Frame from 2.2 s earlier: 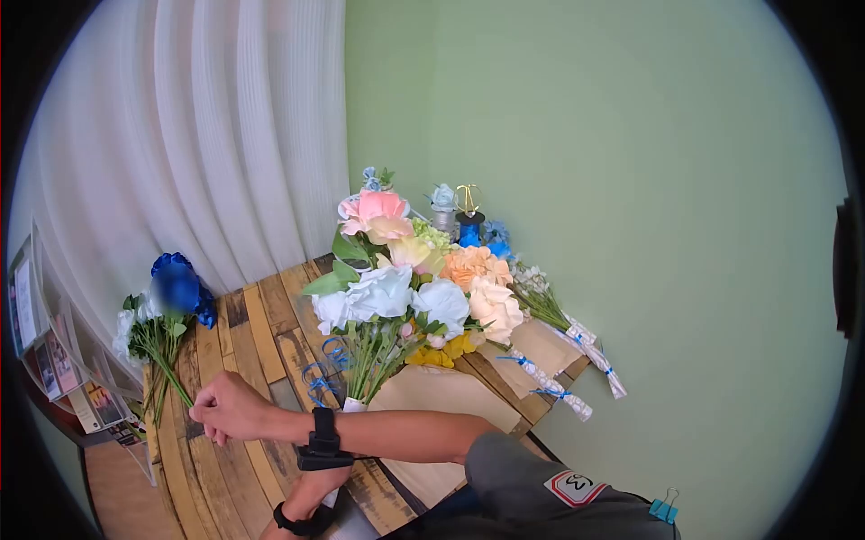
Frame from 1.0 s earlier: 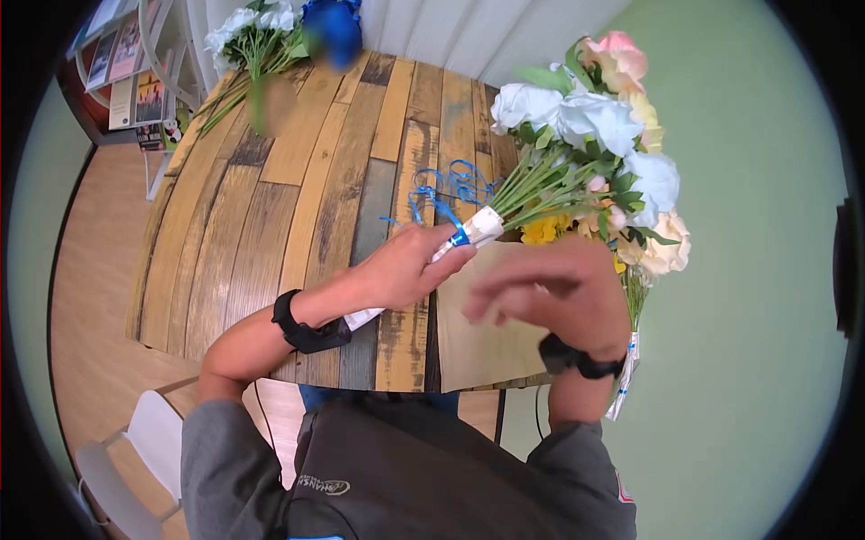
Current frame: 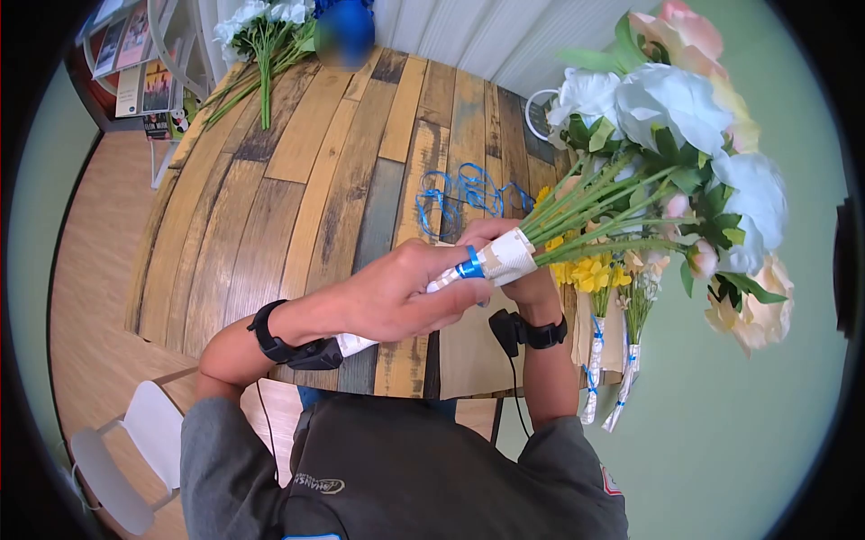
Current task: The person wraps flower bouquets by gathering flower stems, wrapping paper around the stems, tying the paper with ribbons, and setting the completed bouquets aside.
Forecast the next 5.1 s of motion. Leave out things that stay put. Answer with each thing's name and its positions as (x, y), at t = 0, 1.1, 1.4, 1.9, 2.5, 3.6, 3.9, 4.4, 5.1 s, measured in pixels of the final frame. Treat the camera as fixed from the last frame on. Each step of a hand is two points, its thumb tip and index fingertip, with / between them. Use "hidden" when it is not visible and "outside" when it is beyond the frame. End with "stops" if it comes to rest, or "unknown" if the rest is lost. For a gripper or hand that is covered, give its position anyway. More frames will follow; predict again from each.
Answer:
pastel rose bouquet with paper-wrapped stems: (573, 219) (548, 187) (543, 181) (538, 183) (540, 208) (577, 283) (577, 281) (551, 237) (556, 257)
thin blue ribbon: (470, 267) (464, 244) (462, 240) (461, 240) (468, 249) (480, 307) (464, 305) (484, 288) (499, 282)
left hand: (482, 294)/(467, 306) (475, 260)/(460, 268) (475, 253)/(468, 253) (473, 251)/(466, 255) (463, 266)/(459, 251) (492, 329)/(481, 338) (491, 328)/(482, 337) (485, 292)/(475, 300) (465, 306)/(471, 290)
right hand: (472, 251)/(461, 244) (492, 273)/(482, 274) (481, 281)/(473, 283) (484, 280)/(473, 283) (483, 261)/(468, 271) (482, 286)/(479, 239) (470, 294)/(467, 270) (506, 333)/(495, 334) (518, 282)/(491, 279)

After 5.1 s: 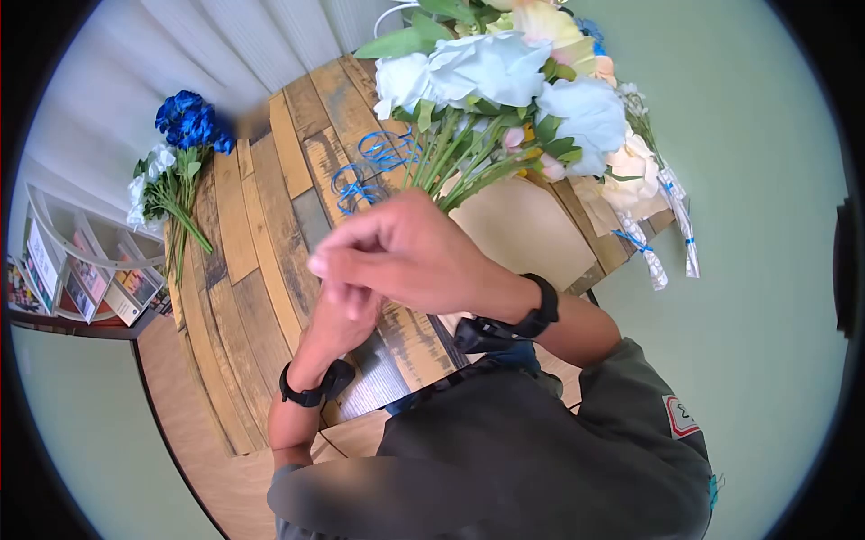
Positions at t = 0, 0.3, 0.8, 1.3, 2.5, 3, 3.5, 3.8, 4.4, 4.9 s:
pastel rose bouquet with paper-wrapped stems: (449, 165) (438, 169) (465, 206) (456, 202) (408, 178) (363, 175) (344, 221) (348, 215) (351, 216) (351, 223)
thin blue ribbon: (363, 255) (364, 248) (379, 296) (375, 294) (388, 274) (373, 256) (371, 287) stops
left hand: (389, 283)/(386, 264) (386, 273)/(390, 275) (394, 306)/(406, 321) (389, 302)/(403, 317) (373, 255)/(400, 262) (340, 235)/(376, 247) (346, 275)/(374, 280) (352, 271)/(374, 279) (354, 273)/(373, 284) (353, 276)/(374, 286)
right hand: (322, 266)/(316, 276) (385, 258)/(361, 247) (380, 257)/(356, 202) (409, 285)/(395, 269) (419, 288)/(411, 296) (440, 277)/(425, 282) (420, 290)/(407, 295) (434, 273)/(424, 274) (410, 280)/(408, 271) (420, 289)/(422, 298)

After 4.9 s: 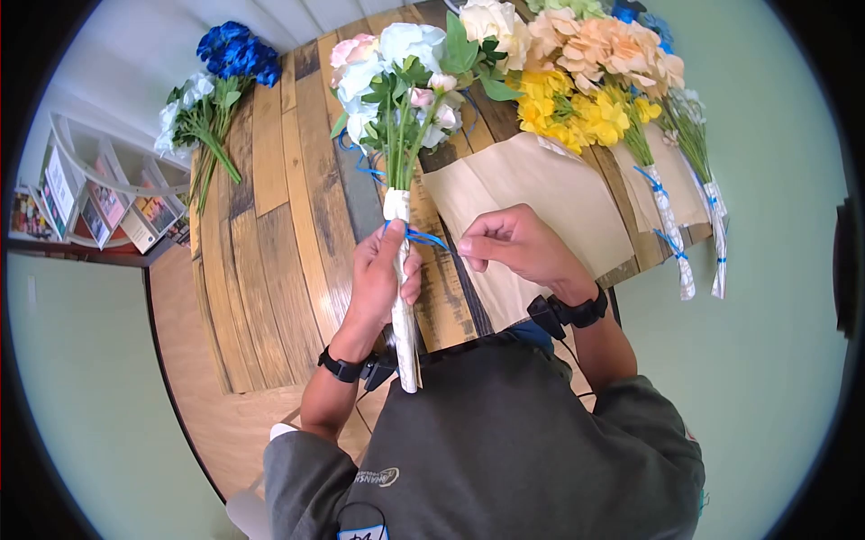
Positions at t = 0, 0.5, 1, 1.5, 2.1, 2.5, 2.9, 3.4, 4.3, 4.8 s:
pastel rose bouquet with paper-wrapped stems: (400, 165) (378, 176) (372, 198) (385, 210) (386, 219) (380, 222) (381, 222) (378, 224) (359, 234) (359, 238)
thin blue ribbon: (412, 235) (396, 245) (395, 261) (413, 272) (409, 274) (398, 272) (404, 275) (385, 271) (376, 285) (366, 281)
left hand: (394, 221)/(413, 235) (370, 230)/(391, 250) (374, 253)/(401, 270) (398, 264)/(411, 266) (423, 287)/(404, 270) (418, 281)/(396, 273) (420, 283)/(397, 275) (385, 281)/(390, 286) (364, 287)/(365, 292) (364, 288)/(367, 292)
right hand: (464, 245)/(462, 256) (461, 229)/(451, 209) (412, 265)/(394, 260) (417, 261)/(411, 260) (412, 261)/(408, 261) (403, 263)/(398, 265) (402, 258)/(399, 261) (395, 261)/(391, 259) (381, 292)/(372, 281) (376, 292)/(372, 283)

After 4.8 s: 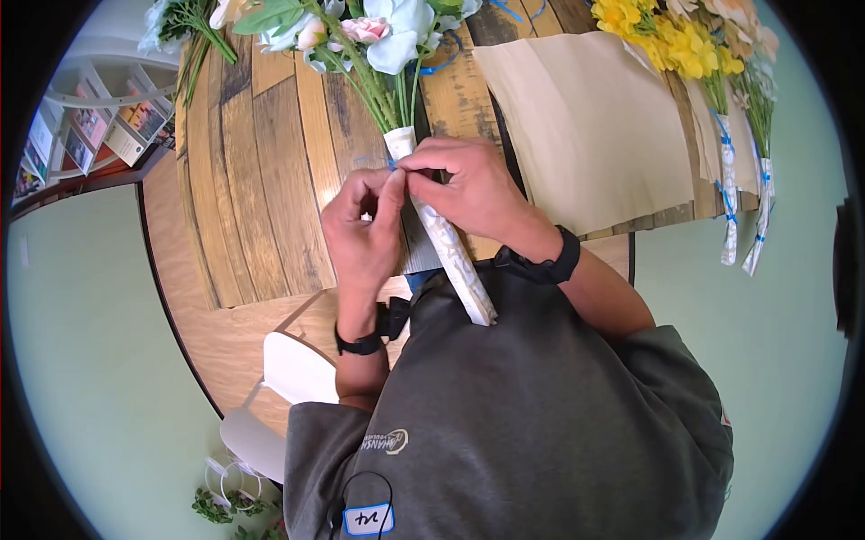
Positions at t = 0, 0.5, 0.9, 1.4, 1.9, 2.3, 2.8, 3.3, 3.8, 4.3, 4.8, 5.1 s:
thin blue ribbon: (395, 166) (406, 159) (409, 164) (419, 156) (425, 156) (428, 161) (430, 166) (431, 166) (433, 164) stops
left hand: (392, 176)/(394, 181) (386, 181)/(401, 155) (399, 179)/(405, 161) (419, 169)/(421, 166) (414, 159)/(417, 163) (418, 158)/(419, 166) (419, 159)/(421, 167) (416, 156)/(421, 163) stops
right hand: (409, 181)/(404, 169) (404, 174)/(404, 173) (413, 154)/(412, 160) (425, 146)/(420, 149) (432, 160)/(429, 146) (436, 161)/(426, 144) (437, 176)/(436, 164) (426, 181)/(438, 166) (425, 180)/(443, 164) (426, 175)/(443, 162) (444, 163)/(444, 153) (439, 171)/(441, 154)

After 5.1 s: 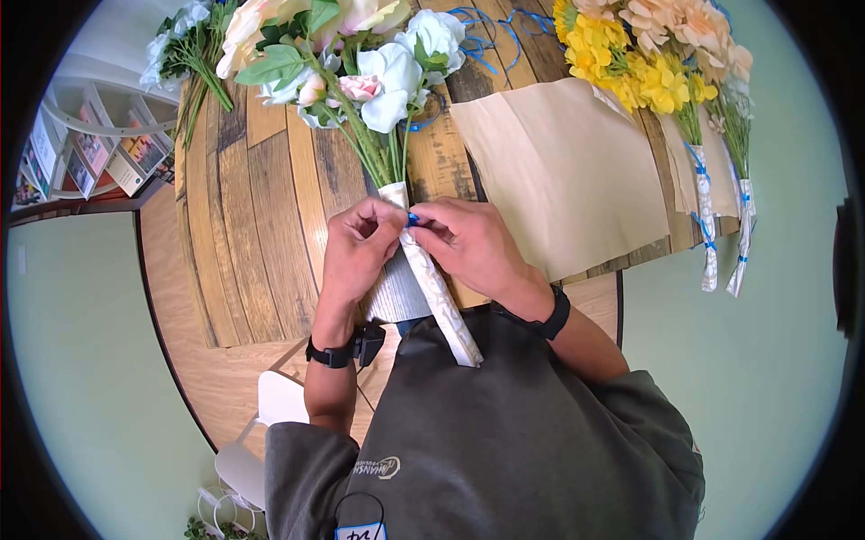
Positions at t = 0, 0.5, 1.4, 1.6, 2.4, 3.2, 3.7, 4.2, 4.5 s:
pastel rose bouquet with paper-wrapped stems: (384, 162) (384, 163) (383, 165) (385, 166) (384, 163) (384, 167) (376, 169) (372, 173) (371, 174)
thin blue ribbon: (412, 219) (412, 219) (406, 224) (403, 223) (403, 219) (398, 223) (383, 217) (398, 212) (400, 215)
left hand: (401, 213)/(403, 223) (401, 214)/(404, 223) (394, 215)/(396, 224) (383, 215)/(385, 225) (372, 229)/(372, 239) (362, 214)/(378, 223) (386, 234)/(386, 233) (374, 224)/(381, 200) (380, 224)/(382, 220)
right hand: (417, 231)/(419, 215) (411, 237)/(418, 223) (442, 224)/(435, 213) (446, 225)/(440, 220) (444, 214)/(452, 217) (414, 212)/(414, 223) (402, 234)/(395, 221) (395, 231)/(394, 223) (394, 231)/(390, 223)

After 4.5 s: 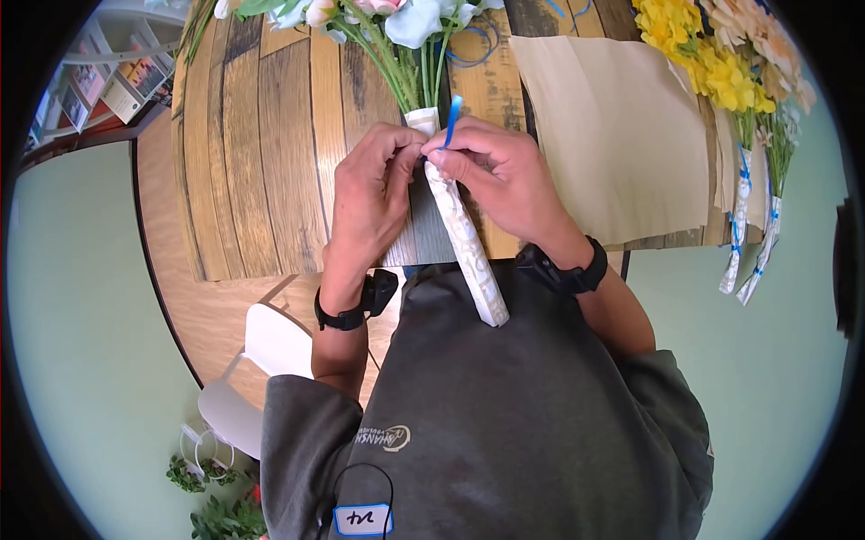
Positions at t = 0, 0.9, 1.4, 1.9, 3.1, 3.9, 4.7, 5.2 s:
thin blue ribbon: (445, 142) (437, 152) (434, 152) (434, 145) (439, 133) (457, 128) (444, 135) (444, 136)
left hand: (417, 150)/(421, 145) (423, 157)/(426, 148) (427, 165)/(431, 145) (427, 160)/(426, 155) (422, 157)/(422, 160) (426, 159)/(424, 164) (422, 149)/(424, 163) (425, 158)/(426, 165)
right hand: (437, 159)/(432, 149) (443, 150)/(432, 150) (444, 148)/(433, 149) (441, 158)/(435, 152) (444, 162)/(439, 143) (447, 158)/(443, 153) (442, 166)/(446, 157) (446, 168)/(460, 170)

